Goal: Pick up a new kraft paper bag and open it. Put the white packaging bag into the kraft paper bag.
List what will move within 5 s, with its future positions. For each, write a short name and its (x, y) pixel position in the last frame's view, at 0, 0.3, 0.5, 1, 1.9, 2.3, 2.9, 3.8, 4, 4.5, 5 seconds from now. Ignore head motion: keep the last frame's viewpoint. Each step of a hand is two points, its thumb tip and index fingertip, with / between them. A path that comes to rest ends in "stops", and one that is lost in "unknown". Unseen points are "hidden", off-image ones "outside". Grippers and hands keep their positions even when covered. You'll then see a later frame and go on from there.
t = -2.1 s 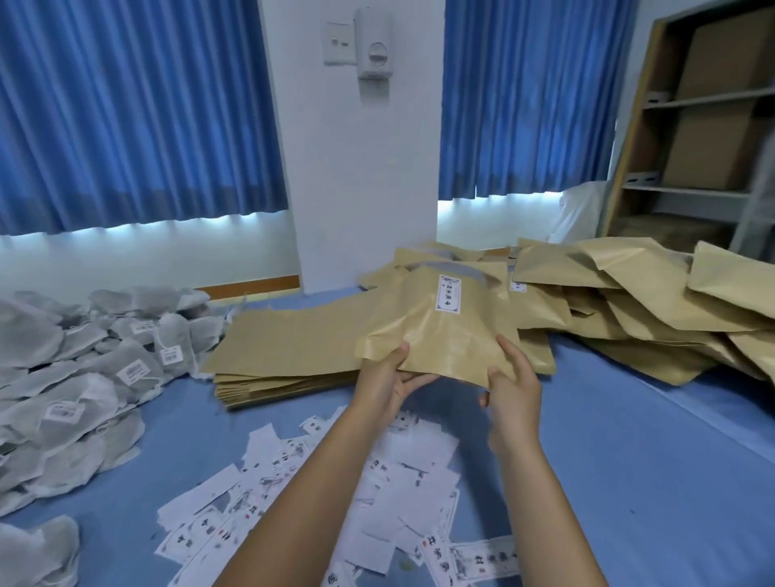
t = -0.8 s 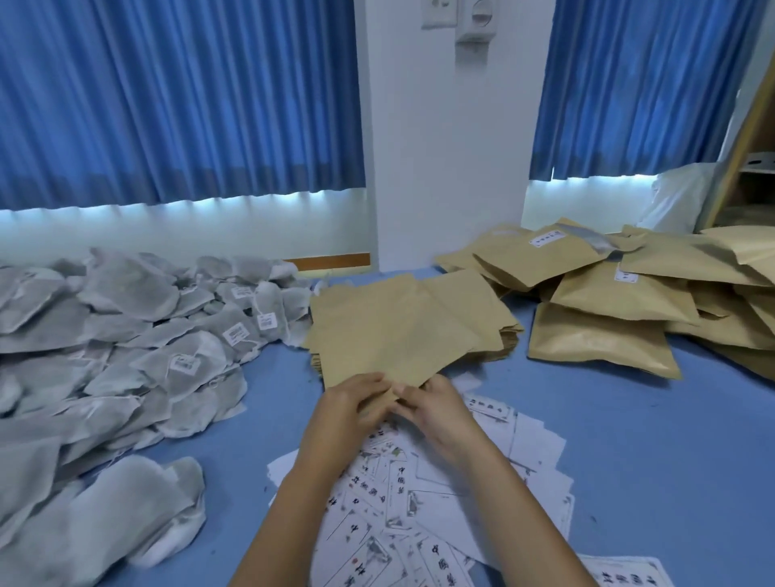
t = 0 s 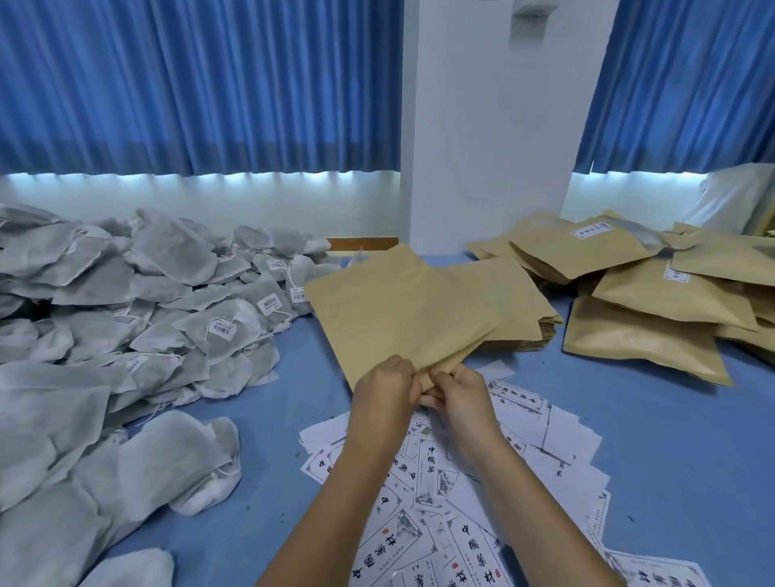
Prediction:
plain kraft paper bag: (397, 315) (403, 314) (398, 299) (400, 318) (382, 307) (321, 322) (368, 311) (346, 305) (317, 326) (362, 298) (386, 305)
handful of white sachets: (200, 466) (200, 466) (200, 466) (200, 466) (200, 466) (200, 466) (287, 443) (381, 357) (381, 349) (382, 332) (382, 316)
left hand: (413, 368)/(406, 376) (404, 366)/(402, 369) (412, 385)/(410, 384) (400, 391)/(405, 389) (364, 355)/(388, 337) (278, 359)/(307, 334) (301, 467)/(294, 408) (386, 355)/(365, 341) (348, 354)/(350, 339) (367, 328)/(381, 318) (260, 367)/(228, 337)
right hand: (431, 374)/(419, 379) (424, 371)/(425, 381) (427, 382)/(425, 394) (421, 377)/(422, 395) (437, 396)/(436, 390) (411, 373)/(388, 319) (414, 370)/(410, 365) (372, 376)/(363, 366) (352, 395)/(362, 326) (404, 346)/(410, 315) (413, 345)/(415, 330)

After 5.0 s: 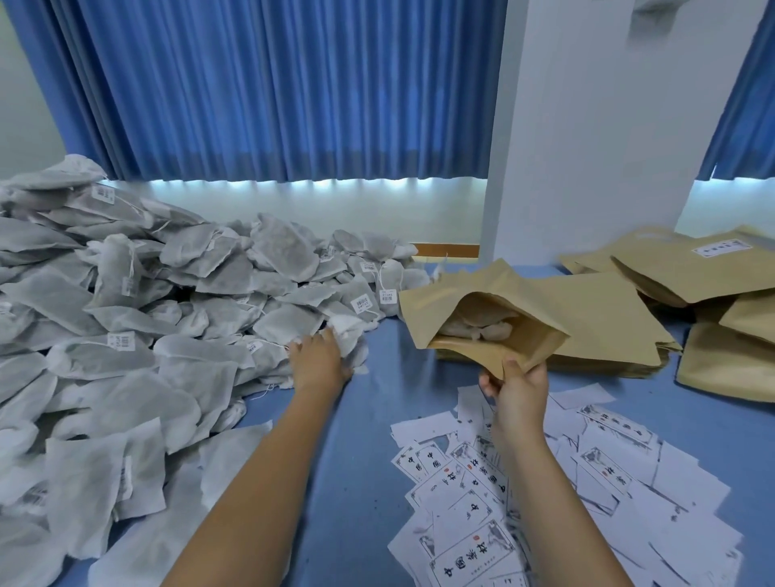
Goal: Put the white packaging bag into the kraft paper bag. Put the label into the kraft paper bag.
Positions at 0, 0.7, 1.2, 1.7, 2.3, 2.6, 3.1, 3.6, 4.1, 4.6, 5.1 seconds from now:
plain kraft paper bag: (482, 315) (484, 319) (487, 323) (487, 322) (475, 316) (445, 320) (477, 324) (479, 324) (476, 322) (483, 312) (488, 329)
white sachet: (345, 345) (337, 357) (393, 391) (373, 374) (504, 373) (497, 358) (487, 335) (490, 343) hidden hidden hidden
left hand: (353, 361)/(328, 330) (347, 377)/(317, 351) (418, 420)/(389, 383) (384, 367)/(376, 347) (491, 354)/(492, 342) (466, 333)/(457, 314) (436, 422)/(416, 406) (455, 403)/(448, 422) (487, 352)/(489, 328) (499, 355)/(504, 355) (503, 390)/(503, 392)
right hand: (508, 357)/(511, 342) (509, 361)/(512, 351) (509, 365)/(512, 353) (511, 367)/(510, 354) (485, 378)/(484, 373) (471, 381)/(473, 355) (496, 372)/(492, 361) (498, 379)/(496, 364) (493, 391)/(495, 380) (486, 381)/(491, 381) (514, 359)/(501, 375)

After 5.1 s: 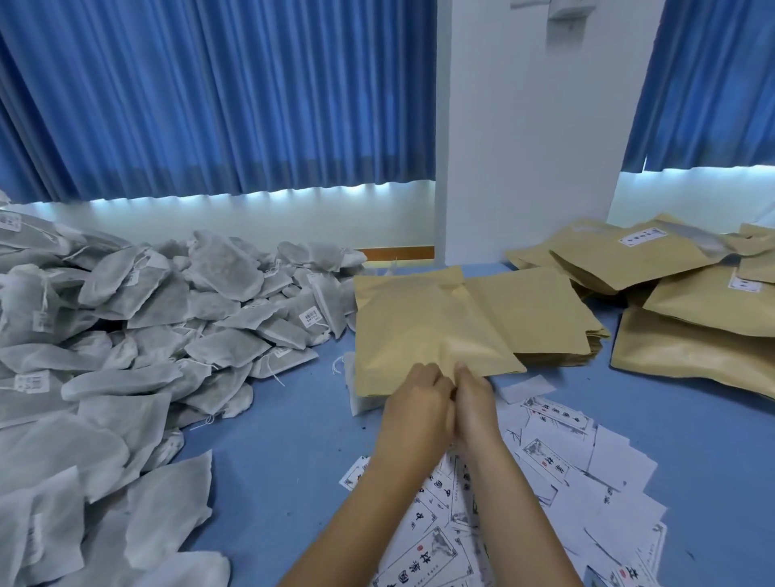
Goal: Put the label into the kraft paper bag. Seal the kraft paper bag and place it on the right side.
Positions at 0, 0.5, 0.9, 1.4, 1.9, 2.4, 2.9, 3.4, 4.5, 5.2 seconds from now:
plain kraft paper bag: (426, 333) (403, 337) (407, 336) (403, 336) (407, 335) (407, 335) (429, 335) (431, 333) (413, 337) (615, 248)
left hand: (443, 393)/(444, 395) (377, 378)/(377, 373) (383, 382)/(383, 380) (383, 381)/(379, 377) (387, 382)/(382, 375) (390, 384)/(388, 377) (391, 389)/(397, 397) (395, 389)/(401, 396) (357, 394)/(365, 364) (581, 283)/(569, 283)
right hand: (455, 360)/(441, 378) (458, 364)/(457, 363) (472, 373)/(477, 375) (443, 373)/(451, 374) (431, 377)/(437, 372) (409, 386)/(413, 379) (416, 386)/(423, 388) (410, 391)/(412, 396) (491, 392)/(484, 373) (722, 310)/(721, 300)

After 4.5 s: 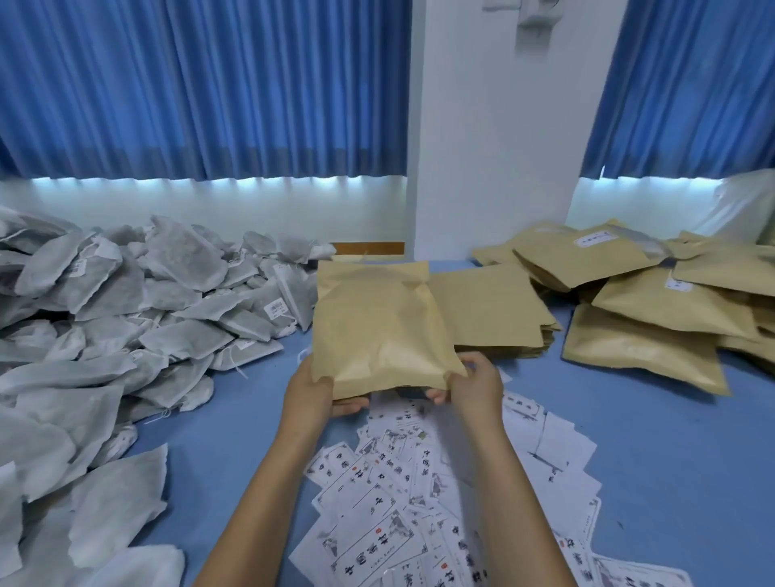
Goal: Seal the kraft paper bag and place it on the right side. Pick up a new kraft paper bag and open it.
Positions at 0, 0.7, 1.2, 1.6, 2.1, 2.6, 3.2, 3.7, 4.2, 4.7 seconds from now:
plain kraft paper bag: (381, 329) (569, 249) (522, 236) stops
kraft paper bag with clear window: (487, 306) (487, 306) (498, 287) (474, 315) (449, 314) (455, 315) (404, 298) (387, 319) (285, 291) (295, 301)
left hand: (323, 384)/(331, 355) (538, 279)/(527, 279) (452, 330)/(476, 308) (407, 384)/(437, 363) (458, 393)/(457, 369) (419, 373)/(426, 372) (394, 367)/(399, 376) (388, 358)/(415, 340) (283, 280)/(293, 259) (225, 359)/(221, 322)
right hand: (453, 381)/(446, 363) (658, 306)/(658, 297) (546, 318)/(534, 322) (506, 329)/(449, 329) (487, 334)/(443, 331) (436, 364)/(429, 348) (426, 396)/(415, 367) (437, 366)/(430, 360) (387, 305)/(371, 300) (394, 325)/(379, 321)

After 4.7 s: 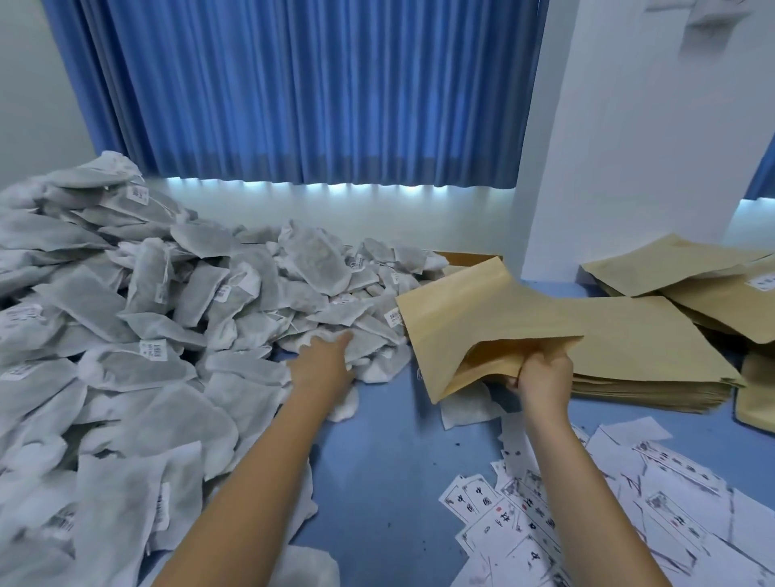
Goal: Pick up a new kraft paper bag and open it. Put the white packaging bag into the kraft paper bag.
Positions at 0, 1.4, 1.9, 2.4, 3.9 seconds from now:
kraft paper bag with clear window: (482, 327) (520, 333) (539, 336) (519, 337) (549, 336)
bunch of white tagged sachets: (339, 357) (480, 442) hidden hidden (558, 378)
left hand: (352, 365)/(349, 327) (468, 413)/(477, 419) unknown
right hand: (539, 355)/(523, 349) (561, 375)/(554, 378) (529, 381)/(526, 362) (516, 396)/(503, 399) (565, 390)/(556, 385)

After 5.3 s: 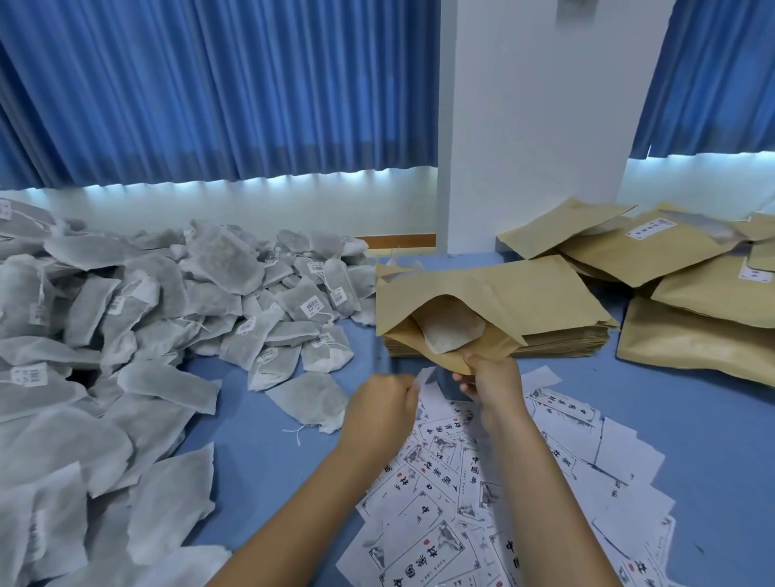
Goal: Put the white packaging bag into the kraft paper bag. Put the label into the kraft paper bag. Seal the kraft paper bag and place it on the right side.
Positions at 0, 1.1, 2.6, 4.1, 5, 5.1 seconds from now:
left hand: (415, 380)/(403, 406) (448, 341)/(452, 335) (429, 365)/(446, 389) (426, 338)/(438, 361) (446, 369)/(445, 363) (439, 368)/(434, 367)
right hand: (468, 357)/(463, 354) (464, 325)/(451, 333) (508, 358)/(508, 362) (495, 370)/(492, 373) (475, 362)/(481, 357) (484, 367)/(490, 365)

